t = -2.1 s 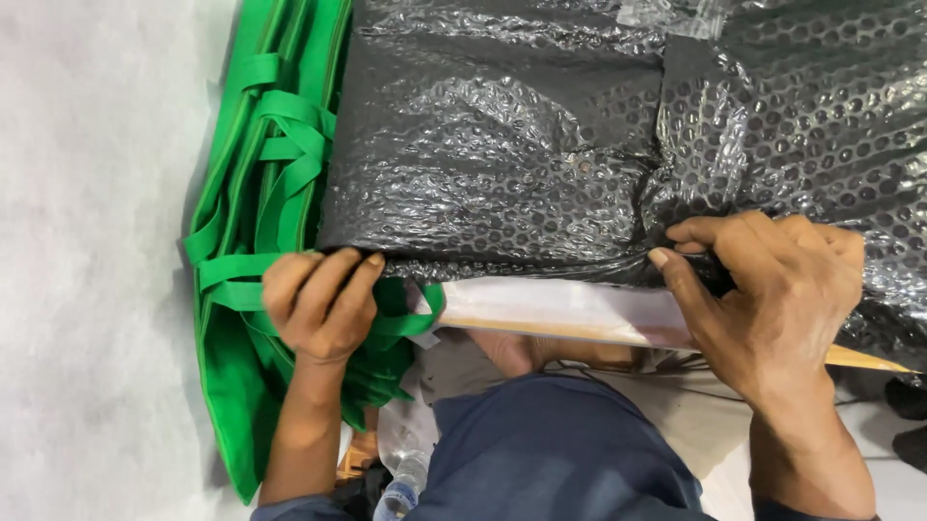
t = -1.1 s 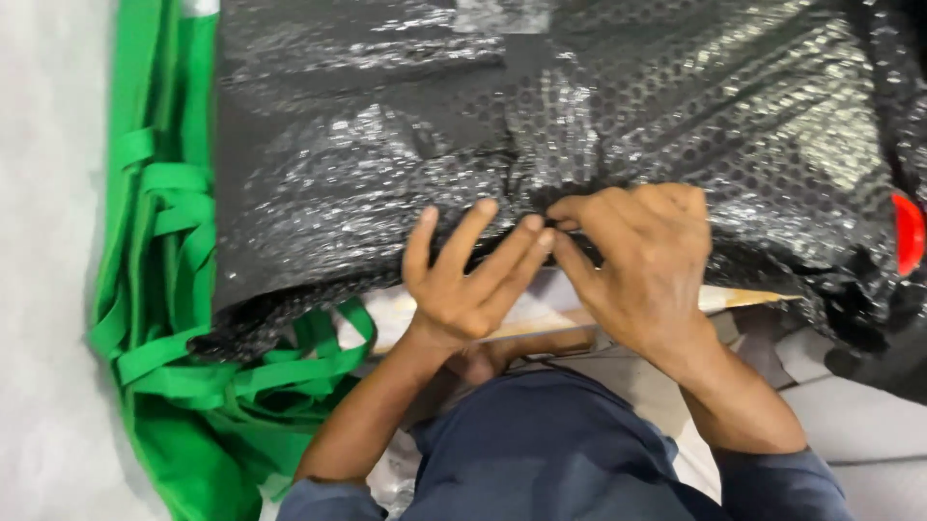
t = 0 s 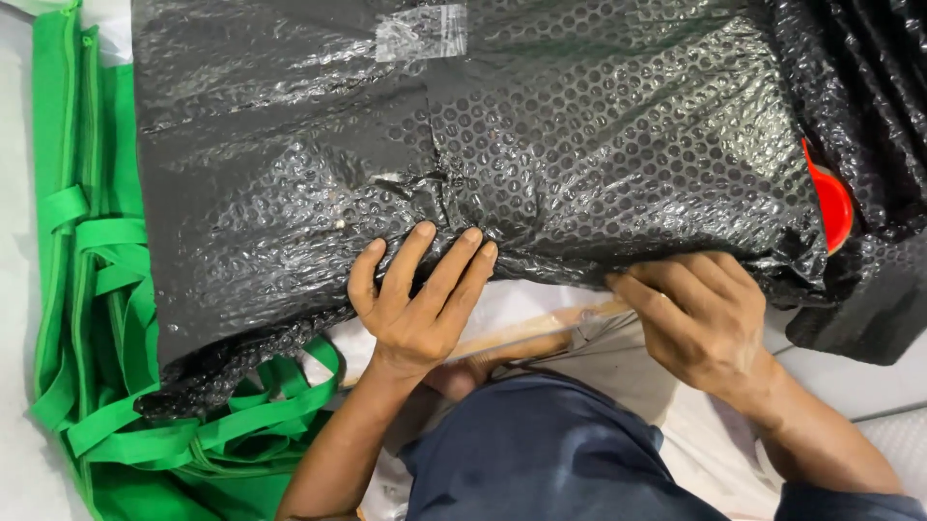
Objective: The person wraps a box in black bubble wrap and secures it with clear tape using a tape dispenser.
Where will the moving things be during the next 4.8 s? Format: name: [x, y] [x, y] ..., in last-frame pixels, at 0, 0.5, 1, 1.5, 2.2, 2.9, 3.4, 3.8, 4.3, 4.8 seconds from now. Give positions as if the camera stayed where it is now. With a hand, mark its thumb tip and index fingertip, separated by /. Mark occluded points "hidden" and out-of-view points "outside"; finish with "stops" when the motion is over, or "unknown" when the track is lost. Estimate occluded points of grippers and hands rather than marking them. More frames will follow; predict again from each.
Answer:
black bubble-wrapped package: [449, 101] [444, 104] [442, 102] [461, 95] [453, 95] [456, 98] [475, 93] [484, 101] [461, 103] [451, 108]
red and blue tape dispenser: [831, 205] [831, 205] [831, 205] [831, 205] [831, 205] [831, 205] [831, 205] [840, 206] [833, 201] [910, 255]
left hand: [481, 245]/[489, 246] [483, 253]/[491, 250] [486, 251]/[491, 247] [490, 251]/[490, 252] [485, 244]/[486, 250] [485, 245]/[484, 251] [488, 252]/[487, 254] [490, 252]/[486, 258] [488, 251]/[485, 256] [481, 259]/[481, 266]
right hand: [646, 292]/[611, 276] [578, 288]/[572, 278] [584, 283]/[586, 275] [684, 280]/[703, 260] [709, 250]/[739, 240] [745, 216]/[773, 208] [873, 173]/[870, 161] [834, 258]/[821, 220] [800, 285]/[811, 259] outside

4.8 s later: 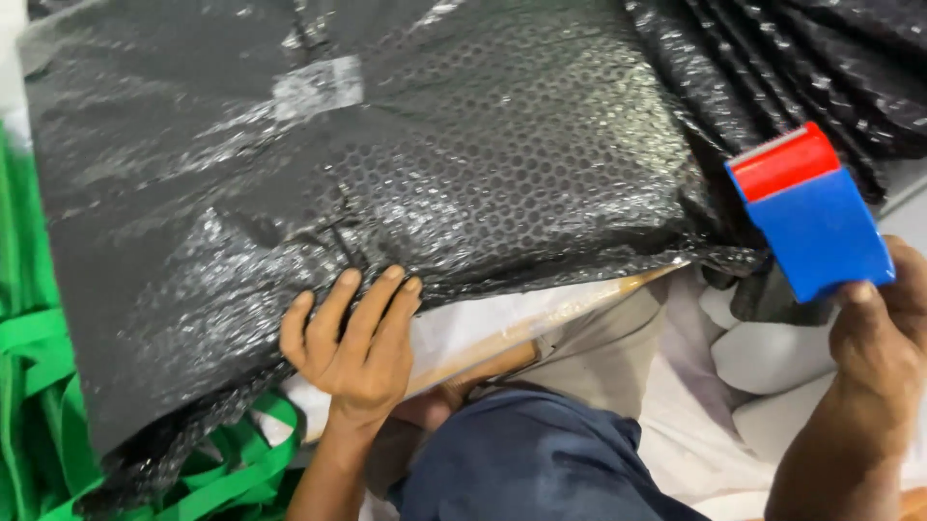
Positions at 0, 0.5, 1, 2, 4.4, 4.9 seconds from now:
black bubble-wrapped package: [350, 148] [364, 165] stops
red and blue tape dispenser: [811, 217] [762, 280] [733, 320] [682, 340] outside [861, 281]
strip of clear tape: hidden hidden hidden hidden [477, 272] [525, 369]
left hand: [413, 285]/[415, 292] [633, 306]/[636, 227] [631, 338]/[649, 329] [619, 317]/[620, 312] [469, 293]/[470, 294] [503, 415]/[509, 395]
right hand: [859, 284]/[859, 265] [805, 348]/[802, 311] [795, 360]/[761, 351] [752, 367]/[709, 362] outside [865, 343]/[905, 310]

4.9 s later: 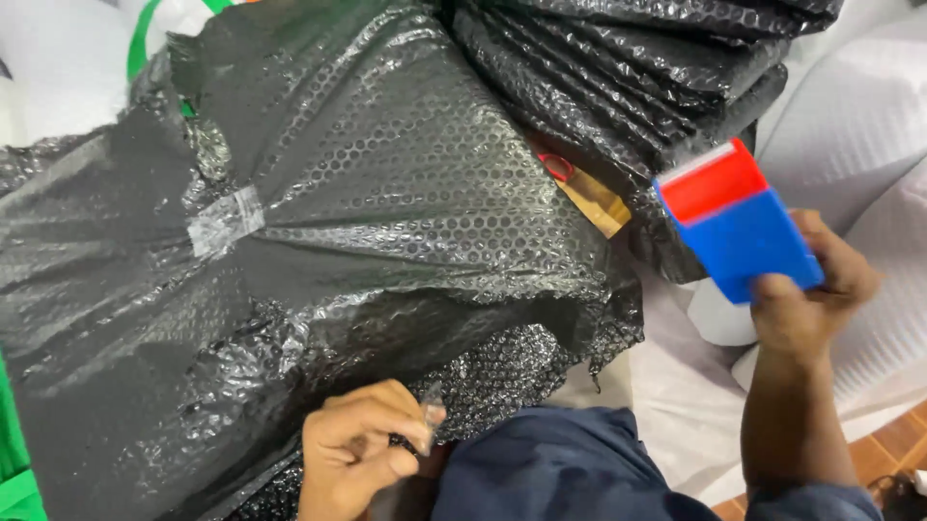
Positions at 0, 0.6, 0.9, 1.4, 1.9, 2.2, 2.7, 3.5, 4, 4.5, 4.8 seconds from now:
black bubble-wrapped package: [275, 272] [275, 272] [275, 272] [275, 272] [275, 272] [275, 272] [275, 272] [272, 270] [278, 270] [284, 258] [295, 252]
red and blue tape dispenser: [736, 229] [592, 162] [604, 180] stops
strip of clear tape: [430, 405] [428, 437] [445, 424] [452, 456] [445, 445] [510, 465] [592, 467] [661, 282] [676, 267] [638, 263] [626, 268]
left hand: [412, 454]/[425, 433] [413, 468]/[416, 452] [428, 436]/[432, 424] [433, 471]/[440, 456] [425, 456]/[429, 442] [470, 478]/[469, 454] [398, 462]/[367, 428] [458, 383]/[463, 399] [518, 360]/[521, 352] [486, 308]/[474, 312] [470, 284]/[462, 298]
right hand: [761, 281]/[788, 241] [612, 226]/[589, 188] [602, 360]/[577, 336] [464, 428]/[461, 429] [461, 424]/[464, 424] [543, 469]/[549, 457] [666, 482]/[644, 451] [703, 295]/[727, 289] [706, 273]/[728, 288] [649, 278]/[666, 294] [638, 276]/[653, 289]

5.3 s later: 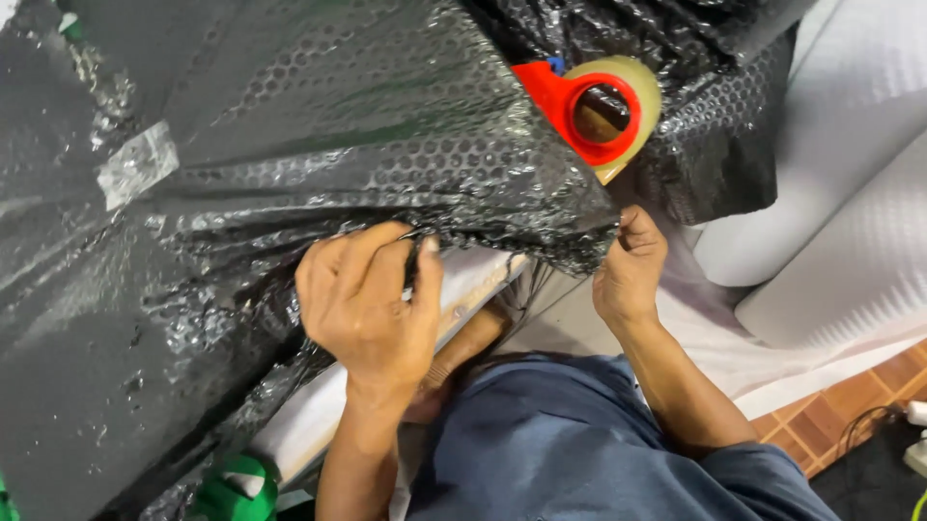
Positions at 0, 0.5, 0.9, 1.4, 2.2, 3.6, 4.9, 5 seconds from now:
black bubble-wrapped package: [203, 214] [170, 218] [172, 219] [183, 221] [186, 222] [185, 219] [166, 235] [168, 238]
left hand: [422, 229]/[411, 256] [413, 234]/[410, 254] [414, 232]/[413, 256] [430, 247]/[422, 249] [464, 230]/[452, 238] [387, 347]/[347, 345] [305, 372]/[307, 378] [314, 365]/[313, 375]
right hand: [593, 220]/[610, 235] [574, 231]/[581, 221] [587, 228]/[581, 218] [542, 227]/[551, 202] [588, 249]/[627, 188] [455, 200]/[467, 204] [312, 301]/[264, 292] [303, 296]/[261, 293]

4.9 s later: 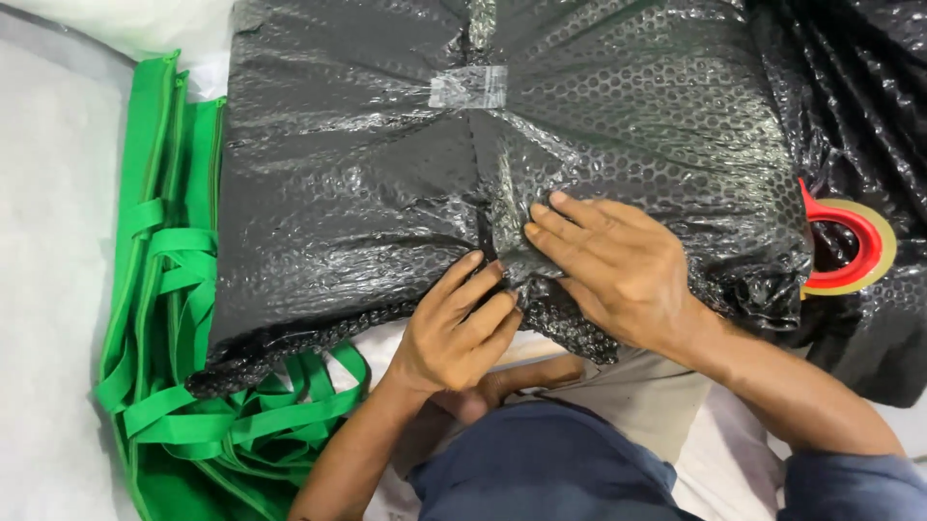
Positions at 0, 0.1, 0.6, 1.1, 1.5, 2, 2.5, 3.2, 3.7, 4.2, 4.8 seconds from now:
strip of clear tape: hidden hidden hidden hidden hidden hidden hidden hidden hidden [745, 374] [543, 225]
left hand: [520, 309]/[511, 315] [524, 308]/[515, 316] [531, 310]/[524, 312] [520, 287]/[521, 297] [529, 284]/[524, 278] [519, 272]/[528, 287] [518, 257]/[530, 255] [537, 279]/[527, 245] [520, 264]/[528, 244] [519, 270]/[526, 248] [499, 256]/[520, 234]
right hand: [553, 259]/[533, 231] [556, 251]/[536, 230] [528, 285]/[505, 248] [589, 376]/[597, 285] [607, 282]/[616, 273] [602, 252]/[626, 246] [594, 247]/[626, 234] [899, 367]/[868, 379] [701, 335]/[738, 361] [796, 371]/[795, 384] [575, 211]/[584, 212]

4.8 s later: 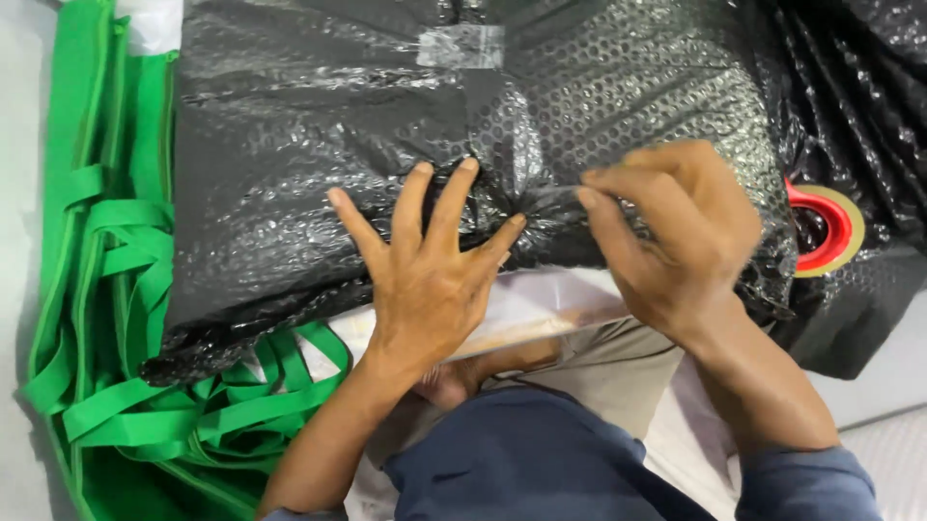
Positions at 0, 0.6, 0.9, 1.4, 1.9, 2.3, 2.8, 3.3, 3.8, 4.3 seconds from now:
strip of clear tape: [550, 198] [507, 169] [513, 203] [503, 218] [506, 218] [502, 221] [511, 213] stops
left hand: [499, 232]/[529, 207] [484, 235]/[517, 211] [496, 234]/[514, 215] [495, 238]/[514, 222] [469, 241]/[505, 248] [475, 237]/[484, 252] [461, 246]/[497, 190] [474, 249]/[512, 200] [374, 324]/[380, 315] [327, 276]/[346, 246]
right hand: [588, 183]/[597, 184] [527, 171]/[546, 169] [530, 234]/[530, 231] [540, 242]/[512, 221] [531, 248]/[507, 217] [536, 262]/[504, 234] [538, 283]/[508, 242] [565, 285]/[539, 244] [749, 212]/[771, 122] [727, 82]/[756, 53]

